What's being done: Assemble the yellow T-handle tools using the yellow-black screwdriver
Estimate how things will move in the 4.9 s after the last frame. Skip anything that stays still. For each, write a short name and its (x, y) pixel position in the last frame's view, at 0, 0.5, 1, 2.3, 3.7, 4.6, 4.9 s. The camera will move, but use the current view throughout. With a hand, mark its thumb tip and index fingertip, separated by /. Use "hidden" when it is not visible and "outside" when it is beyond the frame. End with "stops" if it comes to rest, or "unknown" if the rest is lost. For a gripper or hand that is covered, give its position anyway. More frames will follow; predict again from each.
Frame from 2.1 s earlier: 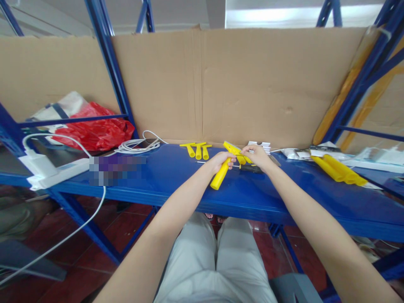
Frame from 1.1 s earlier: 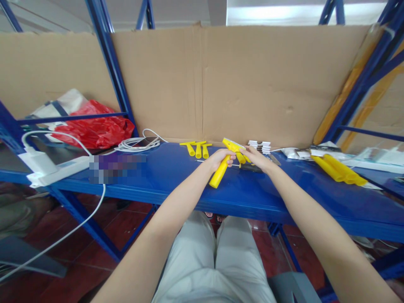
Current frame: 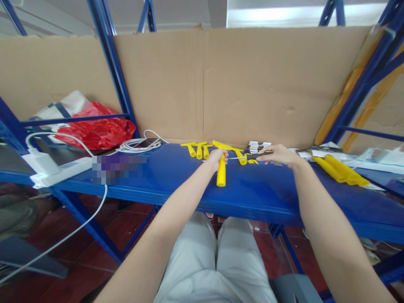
yellow-black screwdriver: (247, 157) (262, 142) (281, 142) (285, 142) (273, 124) (269, 124) (273, 130)
right hand: (255, 158)/(258, 156) (275, 126)/(279, 134) (305, 126)/(304, 132) (315, 128)/(312, 132) (292, 103)/(295, 107) (294, 100)/(293, 108) (297, 107)/(301, 118)

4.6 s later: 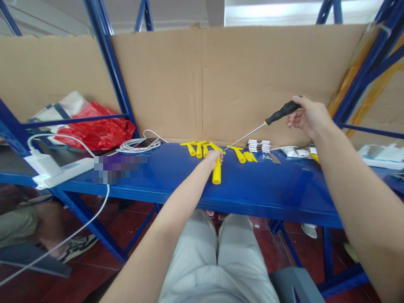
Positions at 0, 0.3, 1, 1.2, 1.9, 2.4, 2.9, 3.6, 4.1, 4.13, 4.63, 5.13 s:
yellow-black screwdriver: (267, 122) (271, 129) (269, 140) (270, 142) (270, 140) (269, 139) (271, 142) (270, 140) (268, 139) (267, 139) (269, 142) (268, 139)
right hand: (292, 99)/(290, 107) (295, 105)/(298, 116) (299, 130)/(295, 135) (298, 134)/(295, 136) (298, 131)/(297, 139) (300, 130)/(298, 137) (299, 132)/(301, 140) (298, 130)/(298, 138) (297, 132)/(293, 137) (297, 131)/(293, 137) (297, 135)/(299, 140) (297, 128)/(297, 138)

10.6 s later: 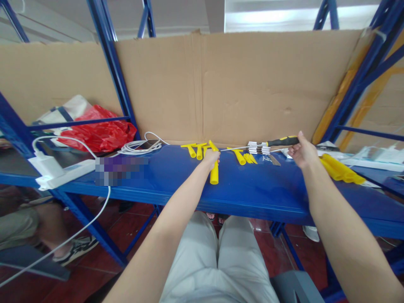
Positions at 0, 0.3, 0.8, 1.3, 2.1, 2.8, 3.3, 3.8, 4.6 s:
yellow T-handle scraper: (215, 166) (215, 166) (215, 166) (217, 167) (217, 164) (221, 169) (222, 170) (223, 170) (225, 167)
yellow-black screwdriver: (267, 141) (267, 141) (267, 141) (272, 143) (260, 150) (235, 167) stops
left hand: (219, 154)/(221, 153) (219, 154)/(221, 152) (220, 154)/(221, 153) (222, 155)/(223, 153) (220, 154)/(219, 149) (225, 162)/(232, 152) (228, 164)/(235, 154) (229, 163)/(235, 156) (230, 164)/(237, 157)

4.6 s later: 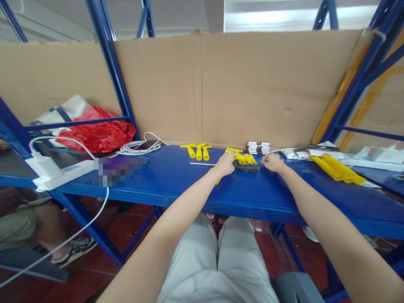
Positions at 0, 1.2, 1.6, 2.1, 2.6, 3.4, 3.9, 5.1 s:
yellow T-handle scraper: (225, 167) (238, 154) (239, 153) (239, 153) (226, 152) (228, 161) (230, 162) (236, 167)
left hand: (230, 164)/(236, 158) (234, 162)/(244, 156) (234, 159)/(244, 154) (233, 162)/(247, 153) (227, 155)/(234, 138) (236, 157)/(233, 139) (238, 159)/(237, 140) (246, 163)/(245, 150)
right hand: (261, 162)/(260, 163) (242, 154)/(247, 151) (243, 152)/(247, 154) (244, 153)/(248, 157) unknown

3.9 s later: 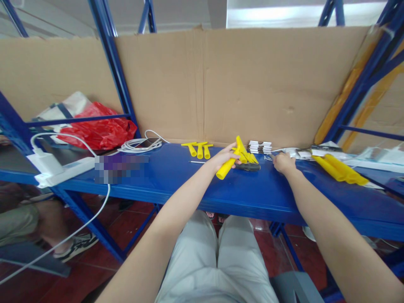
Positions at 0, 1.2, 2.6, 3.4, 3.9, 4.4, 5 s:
yellow T-handle scraper: (232, 161) (237, 166) (230, 158) (225, 159) (224, 163) stops
yellow-black screwdriver: (237, 166) (237, 166) (237, 166) (243, 155) (270, 147) (278, 145) (280, 143)
left hand: (239, 158)/(239, 139) (247, 162)/(247, 149) (239, 155)/(237, 140) (229, 155)/(225, 142) (228, 158)/(222, 147) stops
right hand: (275, 161)/(272, 162) (248, 147)/(249, 150) (247, 152)/(251, 151) (255, 156)/(257, 157) (291, 131)/(290, 138) (306, 133)/(303, 138) (312, 135)/(310, 140)

